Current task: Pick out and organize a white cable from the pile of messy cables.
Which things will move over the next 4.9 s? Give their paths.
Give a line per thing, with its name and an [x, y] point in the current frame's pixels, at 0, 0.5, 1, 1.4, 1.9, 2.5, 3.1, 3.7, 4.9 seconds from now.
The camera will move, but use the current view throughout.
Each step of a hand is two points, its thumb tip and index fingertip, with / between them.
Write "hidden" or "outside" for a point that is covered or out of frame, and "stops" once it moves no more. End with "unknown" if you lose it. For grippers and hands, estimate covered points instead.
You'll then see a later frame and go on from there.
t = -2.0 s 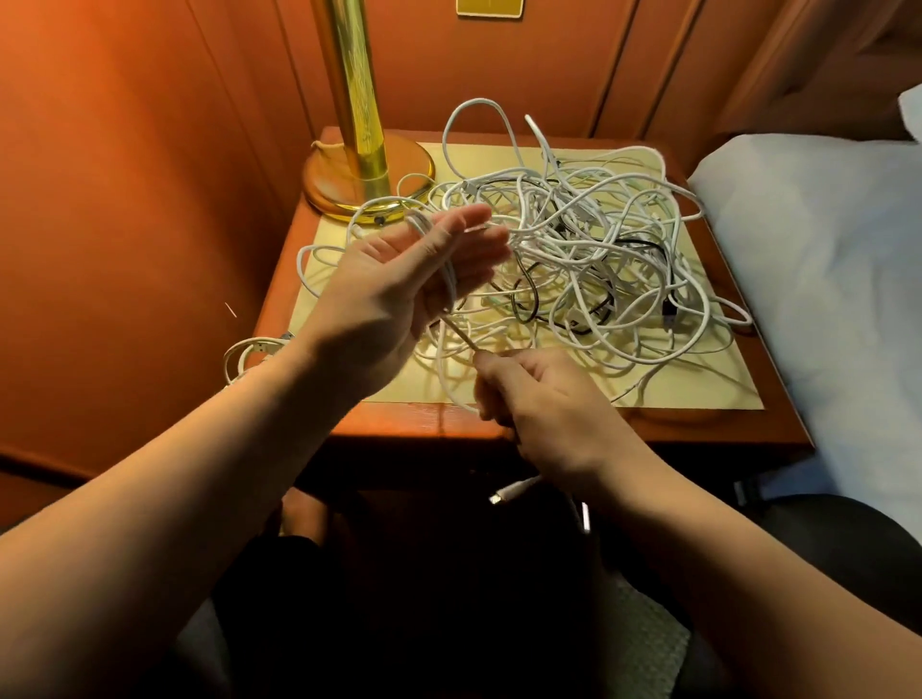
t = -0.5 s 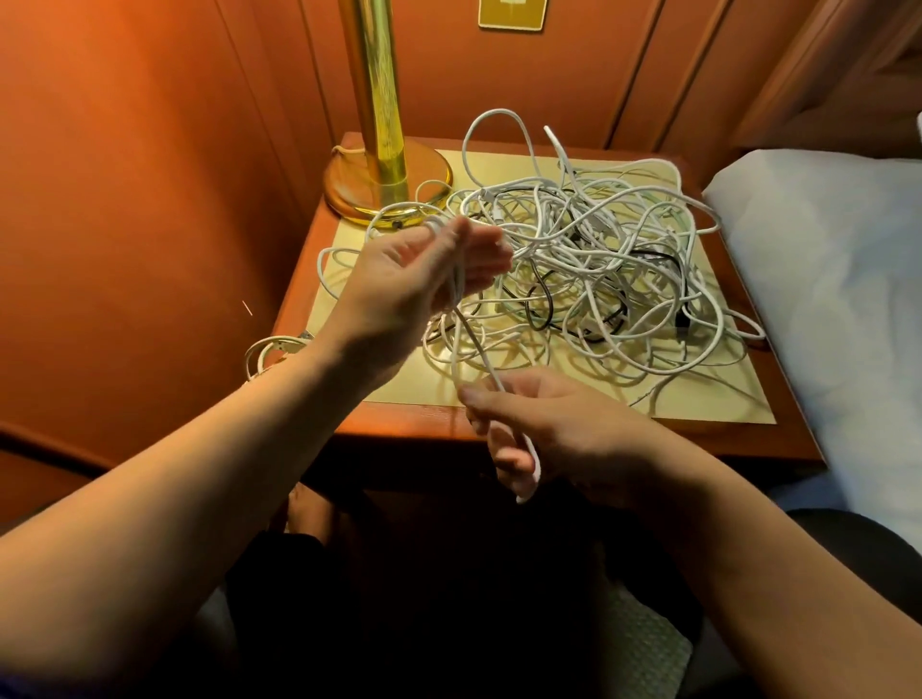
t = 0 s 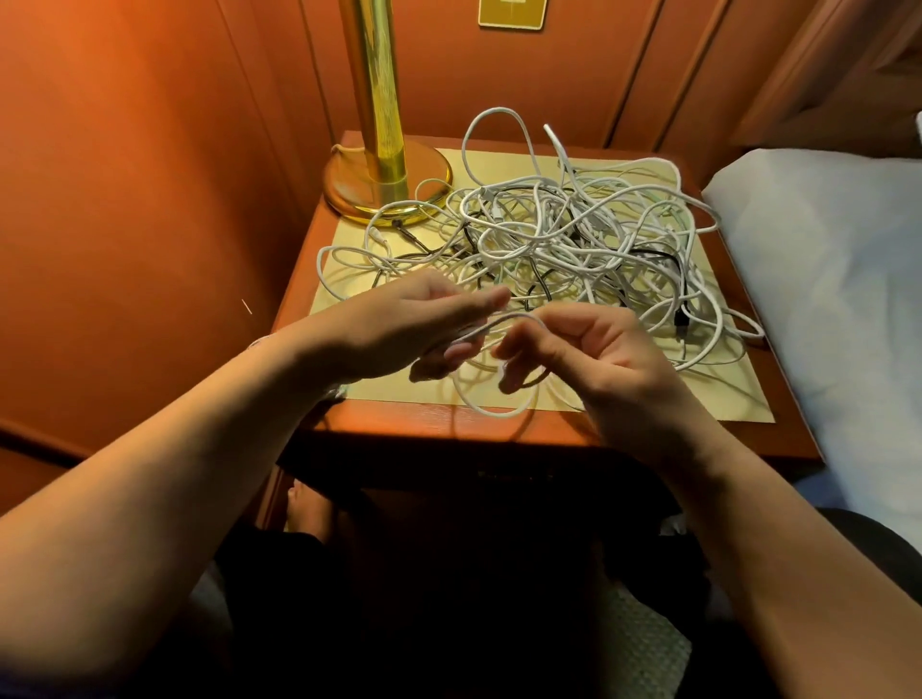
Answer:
white charging cable: [487, 329] [494, 319] [494, 319] [474, 339] [442, 272] [452, 289] [489, 315] [464, 293] [486, 331]
left hand: [503, 294]/[457, 362] [497, 278]/[443, 305] [501, 272]/[447, 304] [502, 260]/[459, 338] [425, 198]/[401, 245] [443, 225]/[425, 269] [480, 247]/[456, 298] [438, 222]/[433, 274] [496, 255]/[487, 319]
right hand: [523, 329]/[503, 354] [534, 305]/[526, 331] [528, 312]/[511, 322] [491, 336]/[491, 353] [518, 323]/[510, 379] [538, 313]/[526, 330] [525, 345]/[474, 340] [493, 447]/[504, 422] [503, 270]/[510, 323]

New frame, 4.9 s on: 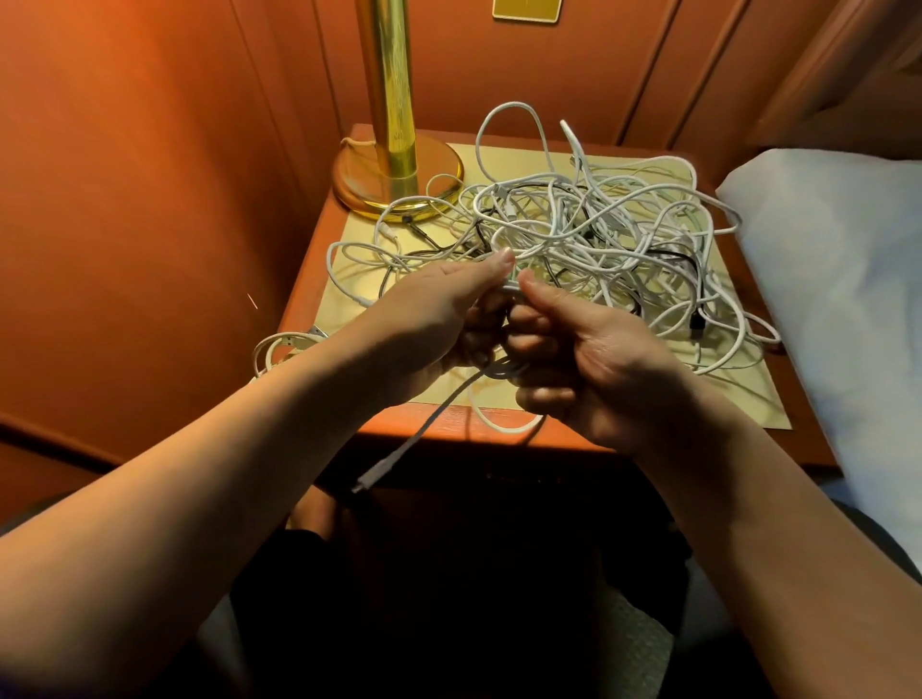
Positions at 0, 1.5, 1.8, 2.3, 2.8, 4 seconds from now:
white charging cable: [503, 331] [522, 321] [528, 328] [507, 339] [494, 335] [461, 354]
white charging cable: hidden hidden hidden [498, 278] [484, 186] hidden
left hand: [514, 254]/[505, 320] [500, 281]/[513, 271] [483, 290]/[501, 291] [461, 308]/[480, 310] [473, 284]/[496, 261] [462, 330]/[469, 301]
right hand: [521, 269]/[528, 325] [548, 262]/[574, 317] [552, 272]/[583, 323] [531, 257]/[561, 329] [514, 257]/[476, 305] [491, 305]/[461, 327]

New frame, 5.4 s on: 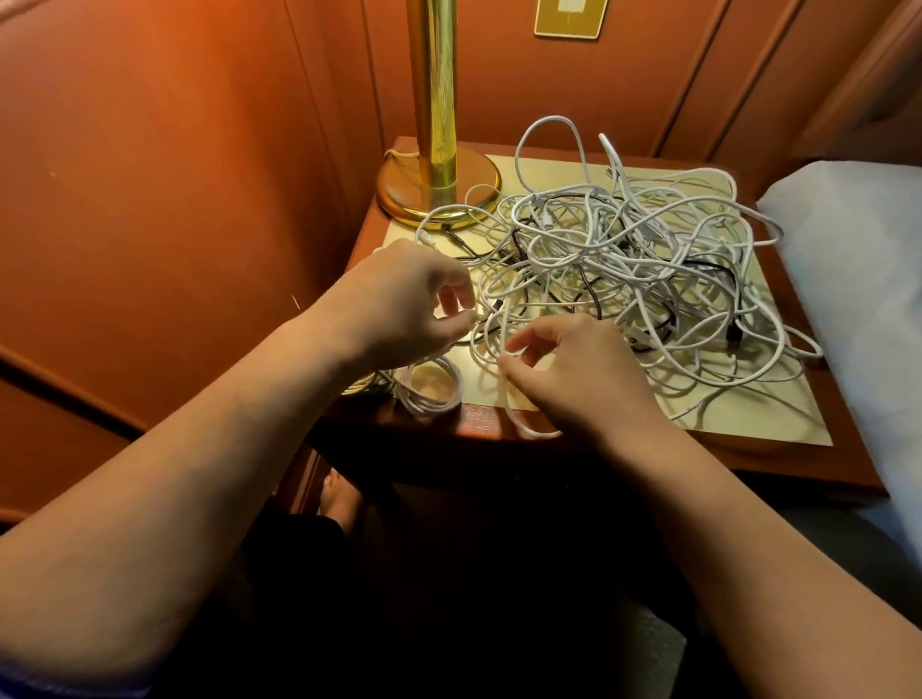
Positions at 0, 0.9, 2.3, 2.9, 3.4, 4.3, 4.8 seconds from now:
white charging cable: hidden hidden [519, 151] [538, 262] [453, 146] [560, 269] [565, 279]
left hand: [480, 312]/[470, 306] [512, 240]/[501, 238] [469, 171]/[502, 212] [540, 265]/[536, 256] [455, 147]/[456, 148] [607, 209]/[604, 220] [642, 242]/[624, 218]
right hand: [499, 350]/[509, 350] [537, 338]/[556, 263] [522, 312]/[562, 280] [529, 272]/[528, 268] [560, 286]/[561, 294] [592, 248]/[587, 274] [619, 261]/[609, 279]

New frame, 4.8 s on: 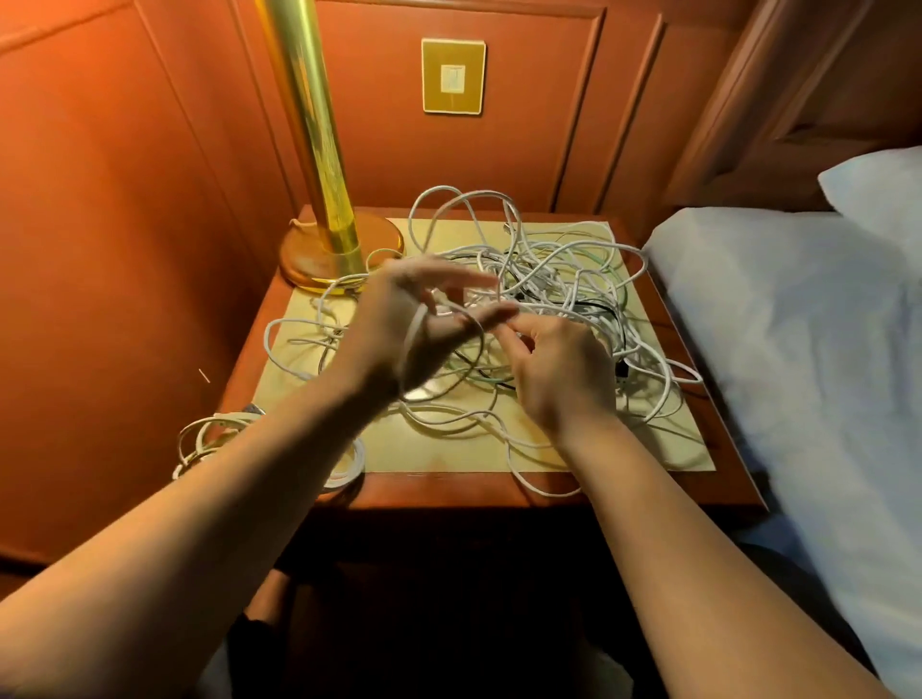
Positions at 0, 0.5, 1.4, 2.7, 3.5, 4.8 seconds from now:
white charging cable: [444, 343] [456, 337] [370, 224] [444, 465] [505, 368] [486, 361]
left hand: [506, 305]/[492, 282] [491, 291]/[485, 287] [385, 182]/[391, 213] [489, 442]/[536, 416] [484, 355]/[469, 399] [480, 353]/[483, 408]
right hand: [501, 318]/[498, 334] [490, 320]/[490, 336] [487, 317]/[496, 340] [564, 354]/[546, 387] [537, 337]/[529, 364] [502, 361]/[500, 356]

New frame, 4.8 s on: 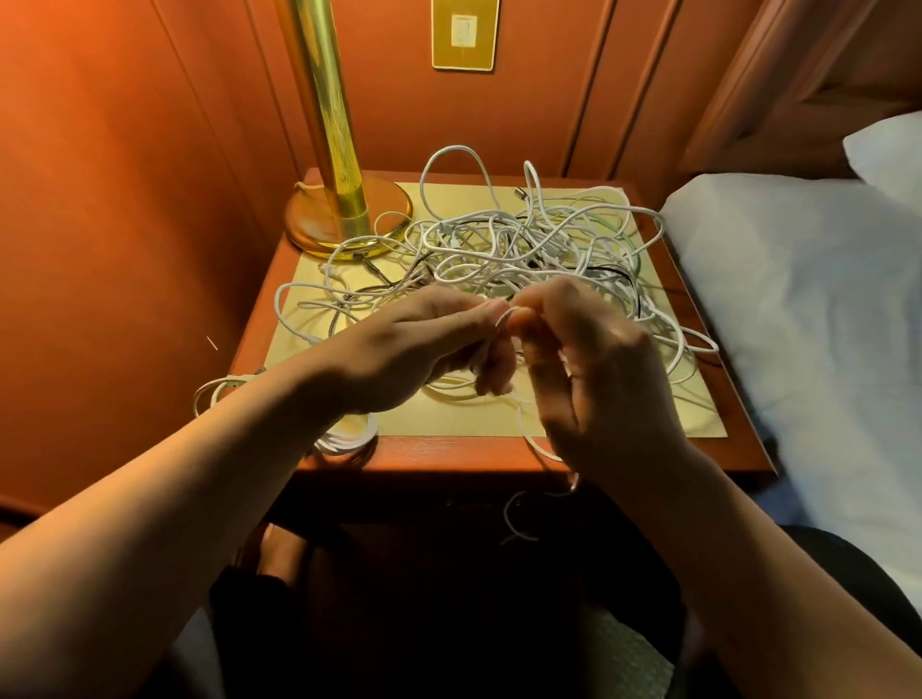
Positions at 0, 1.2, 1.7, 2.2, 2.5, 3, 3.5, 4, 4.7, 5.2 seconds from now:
white charging cable: [504, 320] [497, 321] [459, 336] [491, 320] [492, 316] [431, 292] [477, 371] [474, 353] [433, 343] [428, 316]
left hand: [498, 312]/[500, 368] [472, 293]/[478, 364] [459, 272]/[496, 302] [477, 310]/[461, 388] [481, 285]/[457, 341] [457, 291]/[466, 329] [476, 347]/[409, 379] [514, 364]/[462, 396] [440, 269]/[423, 323] [410, 257]/[383, 301]
right hand: [522, 319]/[518, 315] [529, 308]/[530, 348] [469, 360]/[466, 409] [531, 314]/[521, 357] [496, 316]/[469, 351] [479, 360]/[491, 421] [480, 378]/[457, 371] [492, 345]/[501, 358] [500, 328]/[512, 357] [489, 319]/[469, 324]

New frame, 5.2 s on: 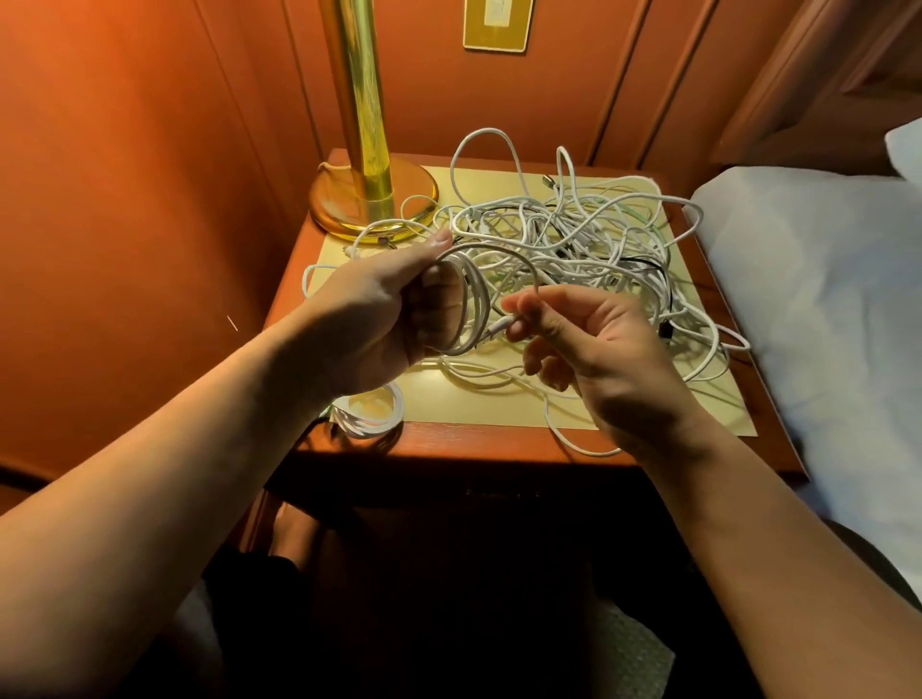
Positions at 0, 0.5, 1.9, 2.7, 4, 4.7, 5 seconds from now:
white charging cable: [464, 300] [474, 316] [445, 341] [540, 283] [445, 305] [371, 387] [367, 385]
left hand: [448, 239]/[421, 282] [470, 252]/[447, 298] [455, 275]/[458, 297] [514, 351]/[505, 341] [438, 309]/[426, 270] [365, 393]/[352, 362] [383, 386]/[355, 375]
right hand: [528, 305]/[504, 310] [481, 334]/[467, 350] [449, 348]/[465, 346] [590, 247]/[582, 290] [481, 279]/[450, 314] [396, 364]/[402, 375] [388, 357]/[398, 374]

